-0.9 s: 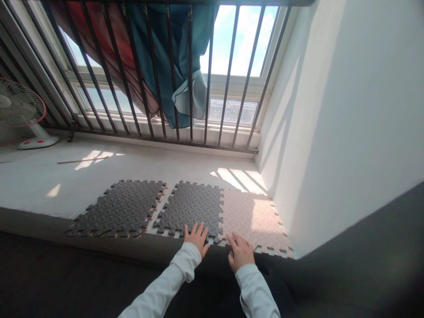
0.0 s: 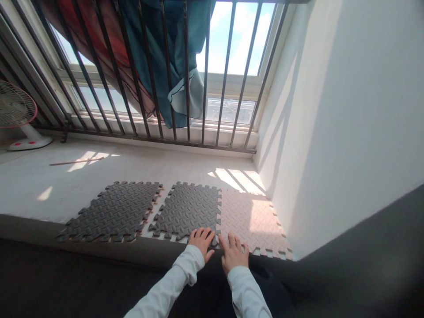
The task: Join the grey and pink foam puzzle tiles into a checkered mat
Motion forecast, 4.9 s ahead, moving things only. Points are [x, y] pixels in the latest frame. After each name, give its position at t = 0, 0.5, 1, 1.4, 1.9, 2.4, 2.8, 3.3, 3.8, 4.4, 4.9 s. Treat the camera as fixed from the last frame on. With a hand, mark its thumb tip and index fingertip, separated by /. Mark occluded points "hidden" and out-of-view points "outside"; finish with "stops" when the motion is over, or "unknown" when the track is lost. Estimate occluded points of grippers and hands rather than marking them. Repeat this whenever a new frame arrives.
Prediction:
left hand: [213, 252]/[215, 233] [182, 234]/[181, 222] [163, 229]/[164, 217] [137, 238]/[142, 222] [201, 234]/[203, 221] [218, 228]/[220, 213] [218, 225]/[220, 212] [218, 225]/[219, 214] [141, 235]/[147, 222] [148, 232]/[153, 221] [217, 227]/[218, 217]
right hand: [227, 258]/[219, 236] [227, 256]/[218, 235] [230, 257]/[219, 235] [230, 256]/[218, 234] [226, 259]/[221, 236] [220, 250]/[217, 237] [217, 248]/[215, 234] [224, 250]/[221, 239] [225, 244]/[227, 239] [213, 242]/[217, 230] [213, 241]/[217, 230]

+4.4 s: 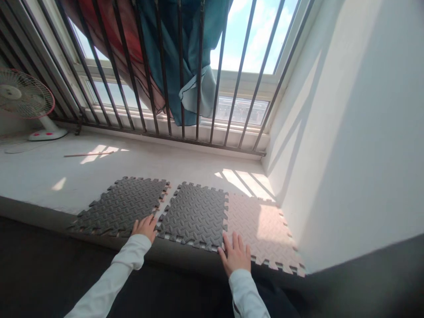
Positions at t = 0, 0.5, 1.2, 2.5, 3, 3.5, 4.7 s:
grey foam puzzle tile: [124, 205] [124, 205] [124, 205] [186, 184] [229, 201] [238, 189] [250, 181]
left hand: [154, 230]/[159, 220] [223, 231]/[225, 220] [225, 225]/[226, 215] [206, 200]/[211, 196] [234, 227]/[237, 207] [225, 206]/[222, 195] [244, 197]/[238, 188]
right hand: [219, 247]/[224, 234] [219, 245]/[223, 234] [217, 246]/[223, 233] [218, 247]/[222, 234] [220, 247]/[223, 235] [219, 251]/[222, 238] [264, 208]/[270, 205]

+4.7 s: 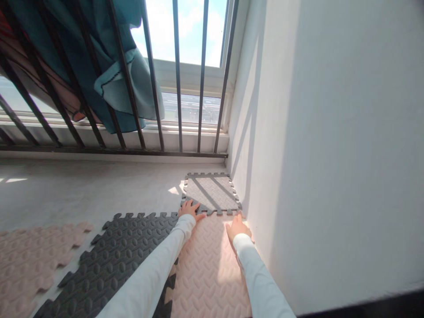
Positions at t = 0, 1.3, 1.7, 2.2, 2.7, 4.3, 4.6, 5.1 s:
pink foam puzzle tile: [23, 265] [23, 265] [23, 265] [23, 265] [23, 265] [7, 283] [59, 217] [154, 199]
left hand: [205, 214]/[199, 203] [202, 227]/[201, 212] [195, 234]/[191, 217] [193, 228]/[188, 212] [193, 235]/[194, 215] outside [46, 226]/[52, 207] [168, 209]/[174, 200]
right hand: [229, 223]/[236, 216] [229, 224]/[222, 212] [220, 224]/[211, 214] [216, 225]/[209, 214] [228, 220]/[226, 211] [173, 291]/[175, 271] [181, 282]/[184, 264] [178, 280]/[186, 259]

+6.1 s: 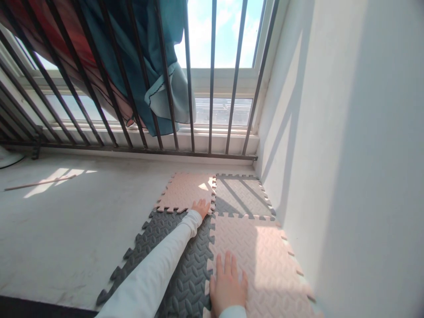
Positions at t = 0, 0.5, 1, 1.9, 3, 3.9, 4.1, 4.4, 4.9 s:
left hand: [204, 210]/[210, 204] [204, 212]/[212, 204] [209, 218]/[212, 206] [210, 219]/[212, 213] [205, 224]/[204, 213] [188, 219]/[186, 208] [186, 219]/[184, 209] [185, 220]/[182, 209] [175, 217]/[170, 206]

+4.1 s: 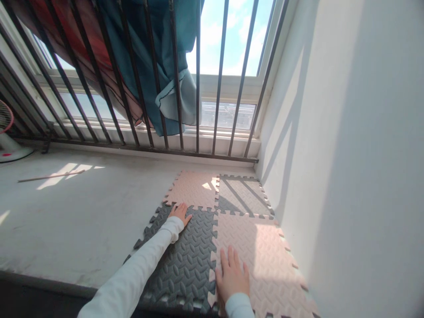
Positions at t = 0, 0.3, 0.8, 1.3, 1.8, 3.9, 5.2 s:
left hand: [190, 215]/[188, 206] [189, 216]/[186, 206] [179, 212]/[175, 203] [184, 209]/[176, 203] [212, 213]/[211, 204] [220, 193]/[220, 188] [217, 193]/[219, 190]
right hand: [218, 266]/[221, 250] [218, 266]/[221, 251] [218, 267]/[221, 250] [217, 267]/[221, 250] [215, 267]/[220, 250] [227, 240]/[239, 220] [222, 243]/[238, 222]

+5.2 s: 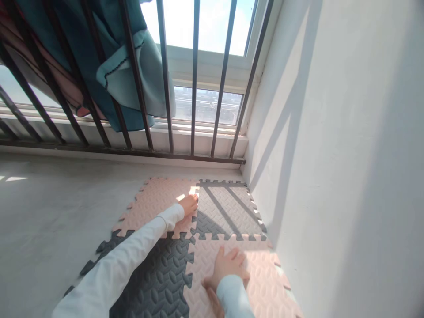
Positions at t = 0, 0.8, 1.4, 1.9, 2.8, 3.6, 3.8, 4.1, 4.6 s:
grey foam puzzle tile: [142, 279] [142, 279] [142, 279] [142, 279] [143, 269] stops
pink foam puzzle tile: [237, 284] [237, 284] [237, 284] [237, 284] [242, 282] [243, 279] [244, 278] [245, 278] [246, 283]
left hand: [197, 206]/[200, 200] [182, 275]/[182, 244] outside/[177, 271] [196, 265]/[193, 236] outside outside outside outside outside
right hand: [200, 287]/[223, 246] [202, 285]/[224, 244] [213, 297]/[222, 268] outside outside outside outside outside outside

